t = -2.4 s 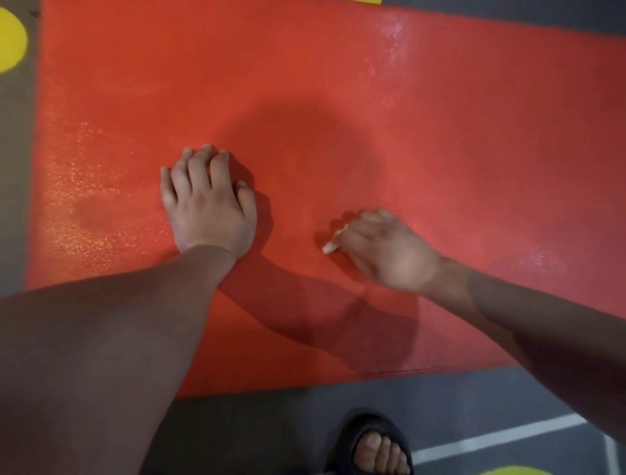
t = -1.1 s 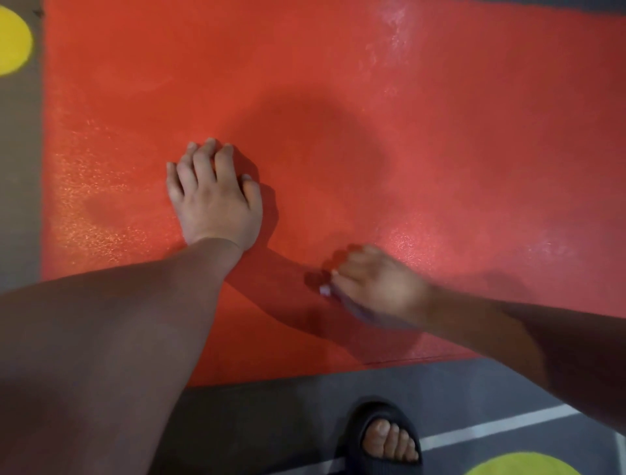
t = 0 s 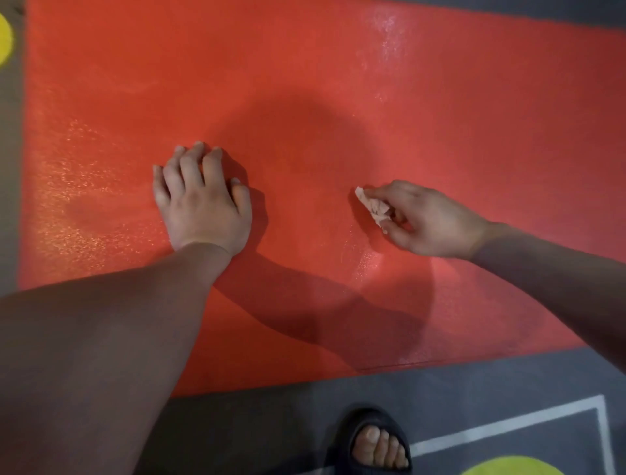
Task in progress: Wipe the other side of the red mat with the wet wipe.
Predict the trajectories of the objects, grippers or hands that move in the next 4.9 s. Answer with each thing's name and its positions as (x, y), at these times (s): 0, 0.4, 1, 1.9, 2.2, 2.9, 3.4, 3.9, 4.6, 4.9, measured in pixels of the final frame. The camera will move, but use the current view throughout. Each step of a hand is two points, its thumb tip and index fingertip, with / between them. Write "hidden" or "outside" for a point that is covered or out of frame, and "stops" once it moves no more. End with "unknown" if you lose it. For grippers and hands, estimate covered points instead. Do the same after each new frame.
crumpled white wet wipe: (375, 207) (364, 160) (363, 117) (362, 274) (373, 122) (370, 50) (390, 21) (389, 30) (304, 14) outside
left hand: (230, 181)/(209, 150) (232, 180)/(209, 151) (232, 181)/(209, 152) (260, 157)/(236, 116) (259, 154)/(235, 113) (260, 153)/(235, 112) (260, 154)/(234, 114) (212, 130)/(193, 94) (206, 131)/(182, 92) (208, 130)/(183, 92)
right hand: (388, 223)/(368, 194) (374, 164)/(366, 161) (374, 121)/(370, 122) (369, 275)/(359, 272) (382, 122)/(380, 121) (379, 58)/(378, 65) (401, 19)/(402, 22) (397, 34)/(403, 36) (314, 13)/(319, 29) outside/(353, 2)

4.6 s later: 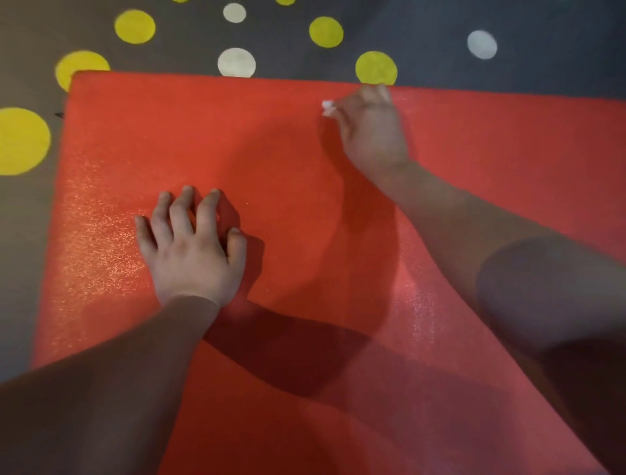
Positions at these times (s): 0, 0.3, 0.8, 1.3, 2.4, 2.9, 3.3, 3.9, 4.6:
crumpled white wet wipe: (329, 108) (369, 80) (414, 83) (341, 76) (293, 135) (306, 162) (360, 149) (262, 243) (276, 148)
right hand: (338, 108)/(342, 119) (380, 87)/(377, 94) (424, 85)/(425, 86) (356, 75)/(356, 76) (305, 150)/(299, 142) (319, 182)/(317, 173) (368, 169)/(368, 158) (287, 261)/(280, 252) (292, 153)/(285, 148)

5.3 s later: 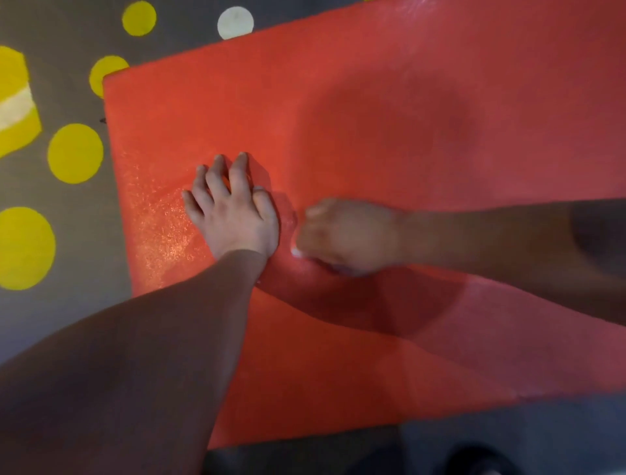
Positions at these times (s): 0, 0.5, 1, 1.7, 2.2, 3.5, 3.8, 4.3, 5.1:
crumpled white wet wipe: (295, 196) (300, 269) (250, 237) (229, 90) (241, 42) (128, 98) (105, 151) (96, 135) (125, 237)
left hand: (254, 191)/(236, 158) (253, 190)/(236, 158) (188, 199)/(163, 173) (192, 198)/(166, 172) (192, 199)/(167, 172) (193, 198)/(165, 171) (194, 199)/(167, 172) (194, 199)/(168, 173) (189, 288)/(168, 264)

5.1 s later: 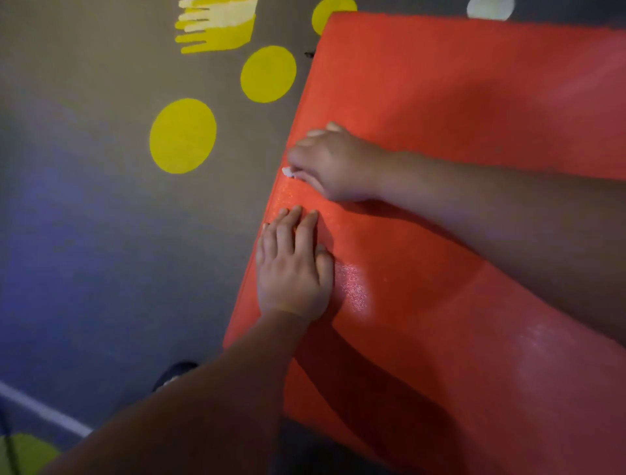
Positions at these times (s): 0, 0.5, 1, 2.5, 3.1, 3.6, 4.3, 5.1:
crumpled white wet wipe: (289, 172) (300, 179) (321, 196) (418, 222) (442, 283) (388, 379) (411, 227) (325, 258)
left hand: (316, 248)/(307, 215) (317, 247)/(306, 214) (317, 247)/(306, 214) (317, 248)/(307, 215) (319, 250)/(309, 218) (292, 322)/(284, 296) (286, 338)/(280, 305) (285, 338)/(279, 304)
right hand: (291, 174)/(302, 170) (313, 186)/(314, 185) (334, 203)/(336, 204) (435, 232)/(424, 229) (463, 296)/(455, 290) (405, 400)/(399, 388) (422, 231)/(430, 226) (332, 262)/(342, 256)

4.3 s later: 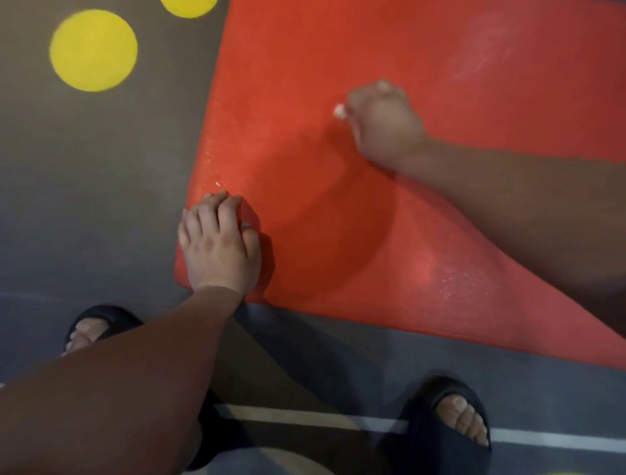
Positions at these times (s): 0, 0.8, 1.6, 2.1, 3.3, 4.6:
crumpled white wet wipe: (340, 112) (271, 146) (219, 149) (222, 69) (208, 217) (229, 230)
left hand: (241, 228)/(231, 201) (240, 229)/(230, 201) (240, 226)/(230, 201) (242, 228)/(231, 202) (214, 308)/(216, 276) (172, 292)/(186, 269)
right hand: (349, 110)/(355, 113) (277, 145)/(285, 145) (232, 151)/(235, 151) (225, 64)/(232, 66) (213, 219)/(226, 216) (242, 233)/(243, 234)

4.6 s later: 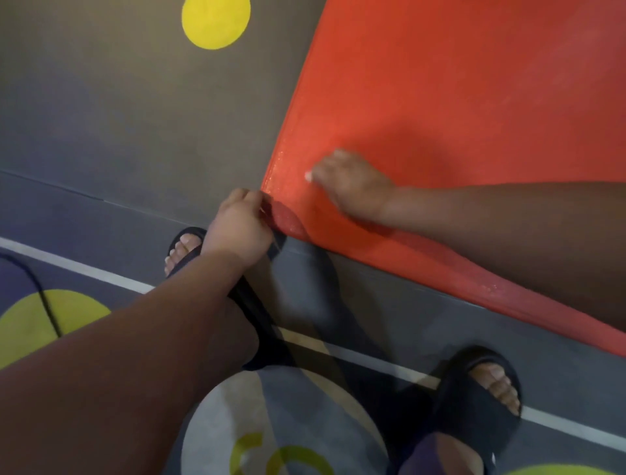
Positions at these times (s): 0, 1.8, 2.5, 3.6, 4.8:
crumpled white wet wipe: (309, 176) (417, 142) (395, 273) (501, 143) hidden
left hand: (259, 218)/(269, 204) (283, 236)/(271, 221) (334, 247)/(319, 235) (429, 160)/(437, 137) unknown
right hand: (320, 180)/(320, 182) (431, 156)/(424, 153) (415, 284)/(408, 280) (521, 142)/(513, 147) unknown

